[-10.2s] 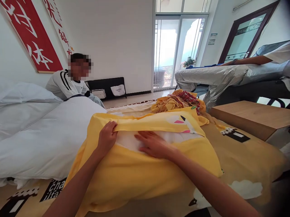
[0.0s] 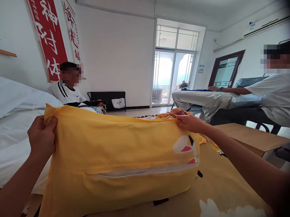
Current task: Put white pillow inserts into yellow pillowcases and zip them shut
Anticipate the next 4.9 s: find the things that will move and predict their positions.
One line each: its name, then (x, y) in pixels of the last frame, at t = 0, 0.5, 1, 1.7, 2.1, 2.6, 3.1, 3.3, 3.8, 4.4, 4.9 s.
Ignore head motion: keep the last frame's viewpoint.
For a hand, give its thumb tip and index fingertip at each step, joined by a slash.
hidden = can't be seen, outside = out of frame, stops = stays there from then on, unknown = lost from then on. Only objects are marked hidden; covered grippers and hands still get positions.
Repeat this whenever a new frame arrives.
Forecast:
pillow in yellow pillowcase: (122, 160) (123, 163) (126, 168) (130, 161) (127, 166) (129, 164) (129, 171) (129, 172) (129, 165) (128, 164) (127, 171)
left hand: (60, 120)/(53, 120) (52, 125)/(45, 120) (110, 136)/(106, 135) (108, 123)/(107, 129) (111, 134)/(104, 135) (113, 131)/(112, 131) (117, 136)/(114, 132) (116, 142)/(113, 137) (111, 128)/(110, 130) (114, 126)/(110, 130) (114, 141)/(105, 141)

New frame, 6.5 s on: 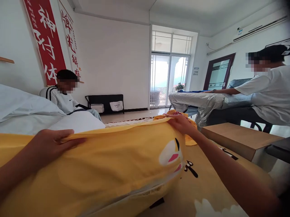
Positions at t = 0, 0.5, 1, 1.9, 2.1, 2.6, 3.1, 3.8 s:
pillow in yellow pillowcase: (100, 172) (104, 182) (112, 170) (127, 168) (127, 167) (116, 177) (110, 181) (101, 190)
right hand: (166, 120)/(170, 124) (154, 128)/(161, 130) (158, 125)/(158, 124) (177, 124)/(169, 122) (172, 128)/(166, 131) (161, 134)/(158, 135) (156, 141)/(156, 137) (157, 142)/(153, 141)

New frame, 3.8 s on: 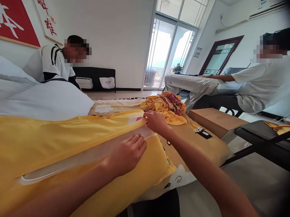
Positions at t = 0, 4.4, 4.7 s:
pillow in yellow pillowcase: (86, 163) (98, 152) (98, 152)

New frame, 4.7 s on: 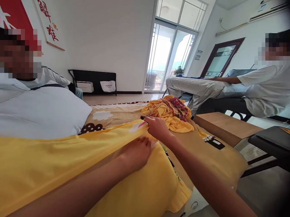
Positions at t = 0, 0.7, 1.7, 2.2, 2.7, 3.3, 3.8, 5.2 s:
pillow in yellow pillowcase: (93, 172) (90, 175) (98, 174) (95, 166) (92, 158) (93, 153) (102, 158) (96, 164)
right hand: (149, 126)/(145, 123) (145, 124)/(145, 128) (159, 112)/(159, 114) unknown

